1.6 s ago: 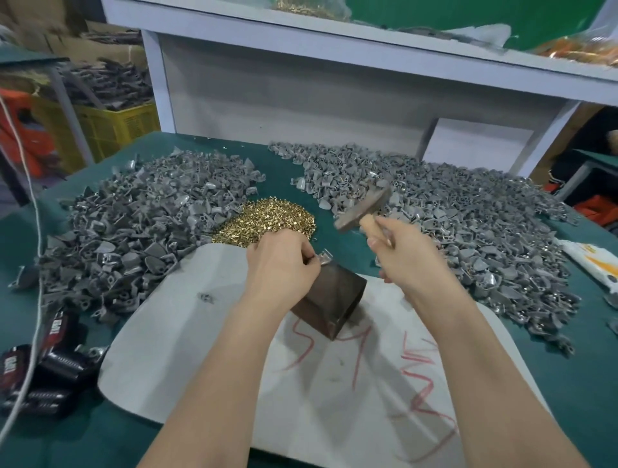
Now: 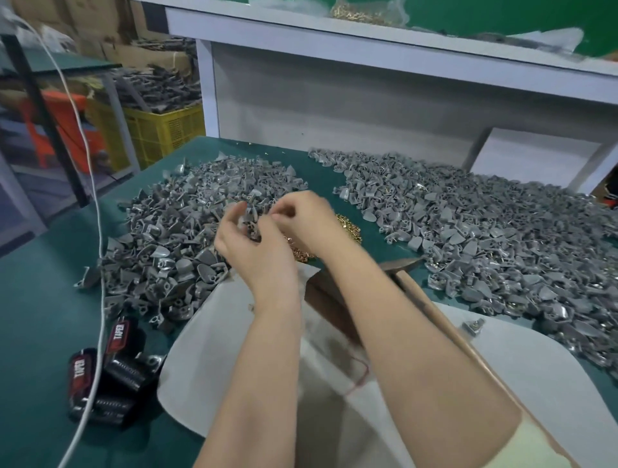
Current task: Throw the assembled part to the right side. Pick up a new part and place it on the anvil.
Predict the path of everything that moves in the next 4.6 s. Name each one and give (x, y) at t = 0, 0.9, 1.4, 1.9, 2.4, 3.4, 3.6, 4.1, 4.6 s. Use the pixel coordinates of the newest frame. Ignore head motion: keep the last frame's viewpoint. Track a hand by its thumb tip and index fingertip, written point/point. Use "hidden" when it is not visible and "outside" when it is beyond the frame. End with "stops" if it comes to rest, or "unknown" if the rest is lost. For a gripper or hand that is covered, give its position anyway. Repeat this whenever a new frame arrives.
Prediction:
small gray clip part: hidden (345, 231) (326, 224) (346, 234) (366, 271) stops
left hand: (260, 215)/(249, 197) (335, 227)/(341, 222) (329, 220)/(312, 203) (342, 233)/(355, 221) (360, 259)/(364, 261) (362, 263)/(363, 262) (359, 262)/(363, 265) stops
right hand: (268, 214)/(264, 218) (355, 230)/(344, 223) (345, 249)/(349, 243) (341, 237)/(343, 242) (377, 224)/(379, 218) (393, 255)/(386, 251) (371, 264)/(366, 264) (369, 266)/(367, 269) (370, 264)/(368, 271)

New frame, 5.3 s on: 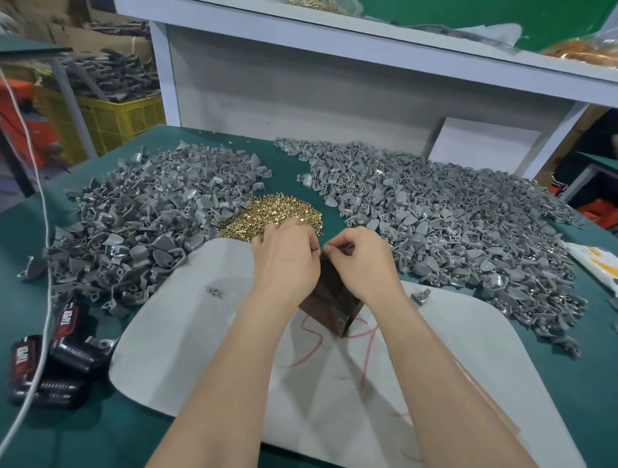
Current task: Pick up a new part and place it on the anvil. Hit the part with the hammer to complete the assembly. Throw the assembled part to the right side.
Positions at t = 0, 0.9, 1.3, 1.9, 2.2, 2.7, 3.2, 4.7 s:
wooden-handled hammer: (465, 374) (465, 374) (465, 374) (375, 268) (389, 237) (383, 211) (371, 232) (385, 295)
left hand: (312, 241)/(318, 244) (315, 241)/(317, 242) (313, 241)/(316, 243) (316, 245)/(317, 249) (315, 246)/(317, 248) (313, 248)/(314, 254) (315, 249)/(313, 251) (212, 210)/(209, 196)
right hand: (326, 246)/(323, 251) (328, 242)/(326, 248) (330, 239)/(329, 245) (380, 278)/(379, 275) (382, 241)/(385, 228) (378, 222)/(373, 190) (366, 234)/(358, 210) (275, 232)/(277, 228)

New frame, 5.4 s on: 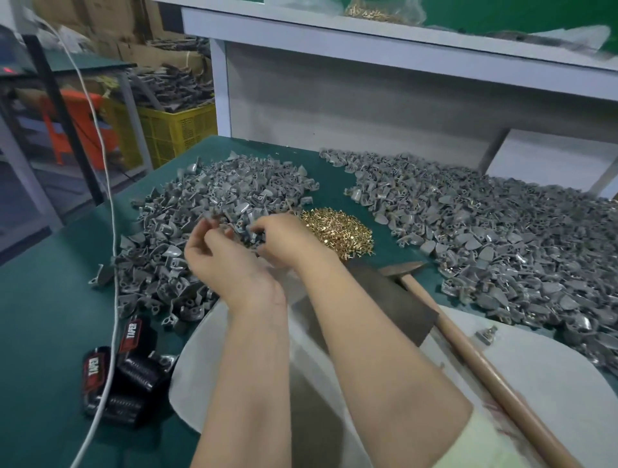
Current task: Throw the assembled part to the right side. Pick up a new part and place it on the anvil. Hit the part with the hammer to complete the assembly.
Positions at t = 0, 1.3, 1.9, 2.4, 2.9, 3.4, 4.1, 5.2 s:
wooden-handled hammer: (454, 333) (454, 333) (454, 333) (454, 333) (454, 333) (454, 333) (454, 333) (461, 344)
small gray clip part: hidden (291, 228) (308, 219) (311, 214) (305, 213) (297, 212) (386, 279) (382, 277)
left hand: (215, 238)/(209, 222) (287, 226)/(294, 218) (307, 224)/(308, 211) (304, 220)/(302, 212) (298, 220)/(299, 214) (291, 221)/(290, 215) (377, 269)/(380, 271) (376, 270)/(381, 274)
right hand: (264, 242)/(251, 229) (319, 254)/(321, 251) (306, 244)/(306, 246) (322, 256)/(320, 253) (318, 256)/(322, 253) (312, 255)/(317, 255) (395, 270)/(390, 266) (389, 268)/(381, 269)

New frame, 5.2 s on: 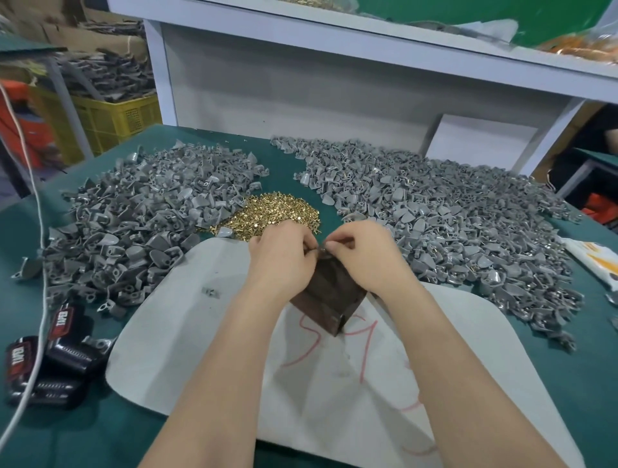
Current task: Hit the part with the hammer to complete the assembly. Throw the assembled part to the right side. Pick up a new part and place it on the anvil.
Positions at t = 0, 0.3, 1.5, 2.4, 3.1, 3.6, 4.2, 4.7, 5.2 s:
wooden-handled hammer: (393, 305) (396, 307) (383, 225) (382, 288) stops
small gray clip part: hidden hidden hidden hidden hidden (306, 207) (251, 187) (253, 190) (328, 237)
left hand: (316, 244)/(322, 248) (316, 245)/(321, 250) (308, 246)/(313, 250) (316, 239)/(322, 238) (198, 210)/(188, 196) (300, 201)/(302, 189) (253, 196)/(244, 187) (250, 199)/(246, 189) (323, 230)/(326, 230)
right hand: (328, 242)/(322, 243) (369, 263)/(381, 269) (378, 239)/(368, 184) (324, 235)/(317, 230) (222, 217)/(222, 225) (306, 202)/(303, 206) (270, 229)/(274, 221) (267, 231)/(266, 232) (355, 216)/(346, 202)

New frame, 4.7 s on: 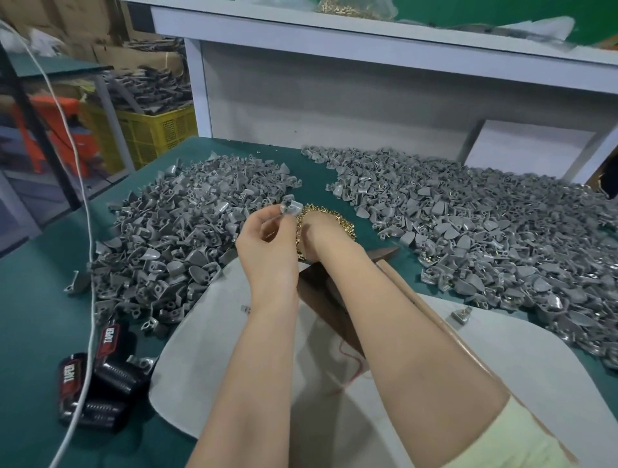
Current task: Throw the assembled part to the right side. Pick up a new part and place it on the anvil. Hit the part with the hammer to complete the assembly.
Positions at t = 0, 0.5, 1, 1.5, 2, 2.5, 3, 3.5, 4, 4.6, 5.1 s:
wooden-handled hammer: (430, 314) (430, 314) (430, 314) hidden hidden hidden hidden (406, 288) (429, 257) (415, 257) (436, 248)
small gray clip part: (293, 206) (370, 256) (364, 271) (365, 273) (365, 273) (364, 271) (363, 271) (368, 272) (357, 267) stops
left hand: (289, 215)/(287, 206) (365, 249)/(368, 250) (357, 272)/(362, 278) (356, 269)/(363, 271) (357, 269)/(361, 268) (361, 267)/(360, 266) (354, 268)/(358, 267) (357, 268)/(362, 272) (348, 262)/(349, 264) (347, 264)/(347, 267) (348, 263)/(347, 269)
right hand: (302, 245)/(301, 246) (398, 234)/(390, 220) (375, 265)/(356, 257) (368, 266)/(359, 262) (373, 261)/(368, 260) (373, 261)/(370, 257) (372, 260)/(366, 257) (417, 297)/(414, 296) (422, 262)/(420, 263) (414, 265)/(390, 215) (422, 257)/(403, 212)

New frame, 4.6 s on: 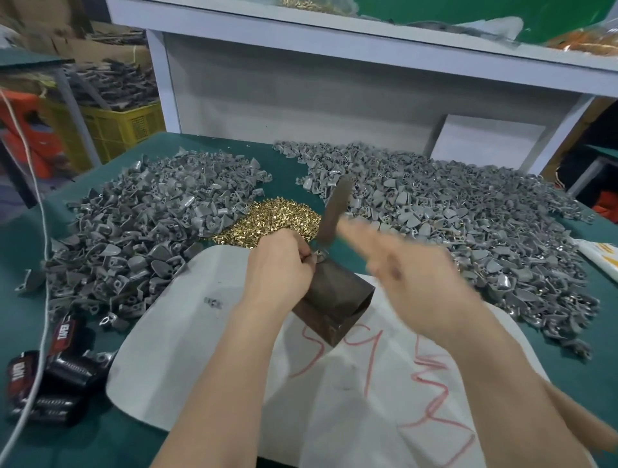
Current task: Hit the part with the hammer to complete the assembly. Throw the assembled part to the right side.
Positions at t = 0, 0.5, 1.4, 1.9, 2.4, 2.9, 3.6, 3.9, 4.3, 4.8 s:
wooden-handled hammer: (362, 239) (380, 229) (391, 298) stops
small gray clip part: (320, 256) (320, 254) (324, 234) hidden hidden hidden hidden hidden hidden hidden
small gray clip part: hidden hidden hidden hidden hidden (260, 198) (259, 199) (257, 201) (249, 197) (305, 216)
left hand: (311, 252)/(311, 256) (311, 251)/(311, 258) (318, 232)/(322, 227) (219, 191)/(216, 167) (255, 189)/(264, 188) (258, 200)/(257, 191) (258, 201)/(251, 184) (249, 201)/(249, 187) (257, 194)/(249, 190) (316, 211)/(306, 203)
right hand: (369, 249)/(342, 201) (375, 241)/(352, 197) (331, 229)/(327, 229) unknown

